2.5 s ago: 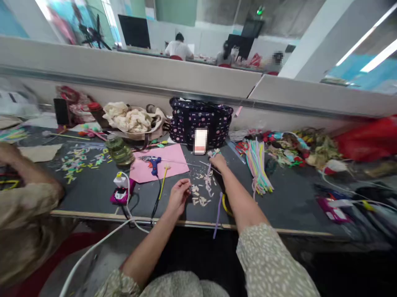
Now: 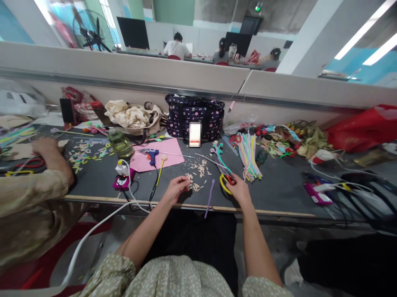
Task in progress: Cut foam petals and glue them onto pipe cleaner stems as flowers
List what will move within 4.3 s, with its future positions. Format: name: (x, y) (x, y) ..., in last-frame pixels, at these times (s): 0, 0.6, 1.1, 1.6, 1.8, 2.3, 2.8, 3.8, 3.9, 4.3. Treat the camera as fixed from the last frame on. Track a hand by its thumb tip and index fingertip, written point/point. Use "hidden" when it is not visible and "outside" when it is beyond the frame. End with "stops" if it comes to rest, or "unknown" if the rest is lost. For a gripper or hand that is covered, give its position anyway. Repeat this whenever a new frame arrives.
scissors with yellow and red handles: (225, 176) (226, 192) (205, 193) (201, 192) (201, 192) (203, 192) (207, 188) (203, 191) stops
right hand: (228, 183)/(230, 175) (228, 205)/(225, 193) (208, 202)/(206, 185) (201, 196)/(202, 187) (201, 197)/(202, 186) (203, 197)/(203, 187) (210, 196)/(208, 185) (204, 199)/(204, 188) stops

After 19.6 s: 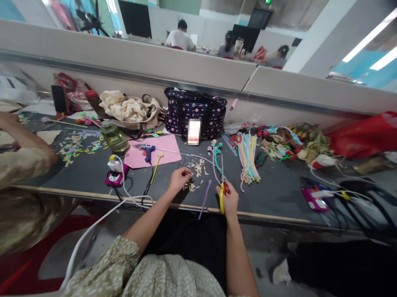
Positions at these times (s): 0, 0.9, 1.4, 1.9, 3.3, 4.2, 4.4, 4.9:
left hand: (191, 176)/(191, 173) (195, 174)/(196, 174) (198, 174)/(197, 175) (197, 174)/(197, 173) (192, 170)/(195, 169) (200, 171)/(201, 170) (196, 175)/(198, 173) (205, 170)/(206, 170)

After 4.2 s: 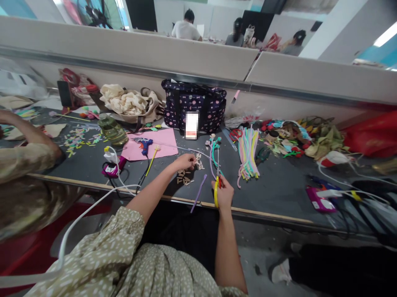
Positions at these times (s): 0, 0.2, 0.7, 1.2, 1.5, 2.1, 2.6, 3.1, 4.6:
scissors with yellow and red handles: (218, 178) (217, 178) (217, 178) (218, 178) (218, 178) (214, 180) (193, 182) (190, 183) (189, 183)
small beige foam petal: hidden hidden (202, 166) (202, 166) (201, 166) (185, 159) (177, 161) (175, 163) (174, 163)
left hand: (195, 165)/(196, 164) (191, 169)/(193, 167) (200, 164)/(202, 165) (200, 164)/(202, 164) (198, 169)/(200, 169) (187, 161)/(185, 161) (180, 164)/(179, 164) (176, 166)/(175, 165) (175, 164)/(175, 163)
right hand: (213, 182)/(218, 174) (212, 182)/(218, 174) (212, 182)/(218, 174) (213, 182)/(218, 174) (212, 182)/(218, 174) (210, 185)/(215, 175) (190, 188)/(197, 178) (186, 189)/(194, 179) (186, 189)/(193, 180)

